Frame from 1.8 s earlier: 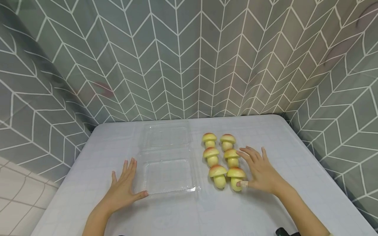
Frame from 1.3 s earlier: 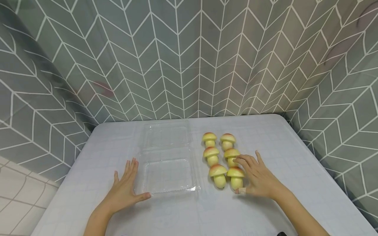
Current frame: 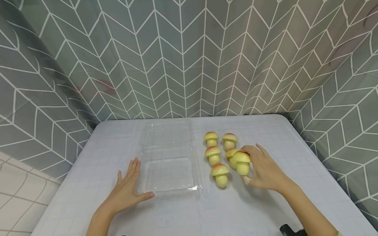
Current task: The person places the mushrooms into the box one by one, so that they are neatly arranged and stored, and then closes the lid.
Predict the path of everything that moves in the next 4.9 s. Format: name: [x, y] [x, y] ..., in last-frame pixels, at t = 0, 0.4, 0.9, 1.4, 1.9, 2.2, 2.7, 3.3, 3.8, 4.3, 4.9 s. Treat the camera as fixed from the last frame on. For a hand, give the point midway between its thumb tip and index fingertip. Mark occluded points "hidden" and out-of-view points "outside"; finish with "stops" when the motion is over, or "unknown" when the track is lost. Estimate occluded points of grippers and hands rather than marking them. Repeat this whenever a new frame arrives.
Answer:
yellow toy mushroom with reddish cap: [242, 163] [235, 150] [224, 146] [205, 143] [192, 142] [186, 142] [174, 143] [158, 149] [148, 154] [149, 159] [152, 165]
right hand: [243, 164] [236, 151] [223, 148] [205, 144] [190, 143] [184, 144] [171, 146] [154, 153] [145, 157] [146, 161] [151, 167]

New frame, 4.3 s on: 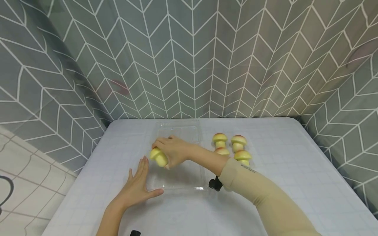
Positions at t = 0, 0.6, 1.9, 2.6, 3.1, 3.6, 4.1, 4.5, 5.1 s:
yellow toy mushroom with reddish cap: [158, 157] [162, 164] stops
right hand: [156, 159] [160, 165] [174, 159] [191, 154] [203, 152] [218, 150] [233, 150] [237, 151] [243, 156]

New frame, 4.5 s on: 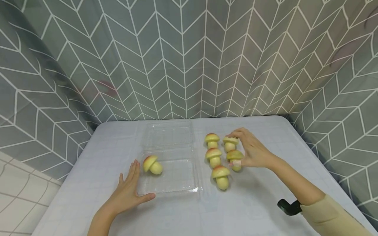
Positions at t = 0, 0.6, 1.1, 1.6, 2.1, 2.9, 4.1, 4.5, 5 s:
yellow toy mushroom with reddish cap: [235, 160] [235, 160] [235, 160] [234, 160] [235, 160] [233, 148] [225, 137] [216, 134] [206, 134]
right hand: [229, 152] [235, 155] [237, 160] [234, 163] [234, 163] [233, 150] [225, 139] [216, 137] [207, 137]

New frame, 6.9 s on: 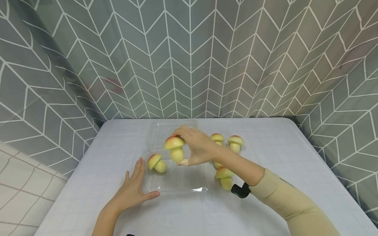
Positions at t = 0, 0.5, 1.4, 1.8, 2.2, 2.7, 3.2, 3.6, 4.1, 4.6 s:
yellow toy mushroom with reddish cap: [175, 148] [168, 154] [163, 168] [163, 175] [162, 183] [158, 180] stops
right hand: [173, 152] [166, 157] [161, 171] [162, 178] [160, 186] [155, 183] [159, 179] [165, 173] [175, 172] [190, 170]

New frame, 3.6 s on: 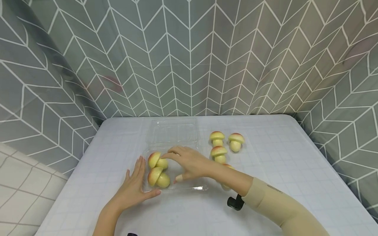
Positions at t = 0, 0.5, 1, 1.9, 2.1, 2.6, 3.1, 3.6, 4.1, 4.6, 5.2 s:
right hand: [165, 172] [175, 172] [190, 169] [211, 165] [214, 165] [218, 165] [222, 166] [224, 169] [225, 171] [225, 175] [224, 179]

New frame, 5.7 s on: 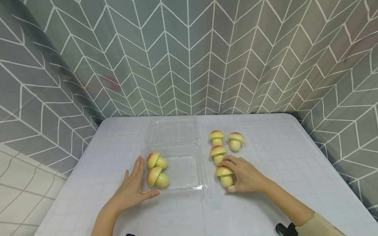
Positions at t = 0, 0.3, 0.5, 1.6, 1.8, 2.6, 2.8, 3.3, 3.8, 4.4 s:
yellow toy mushroom with reddish cap: [225, 176] [226, 175] [225, 173] [221, 156] [216, 154] [199, 151] [195, 151] [188, 151] [182, 152] [178, 156]
right hand: [222, 182] [222, 180] [223, 177] [218, 159] [214, 156] [195, 154] [192, 154] [184, 155] [179, 156] [174, 160]

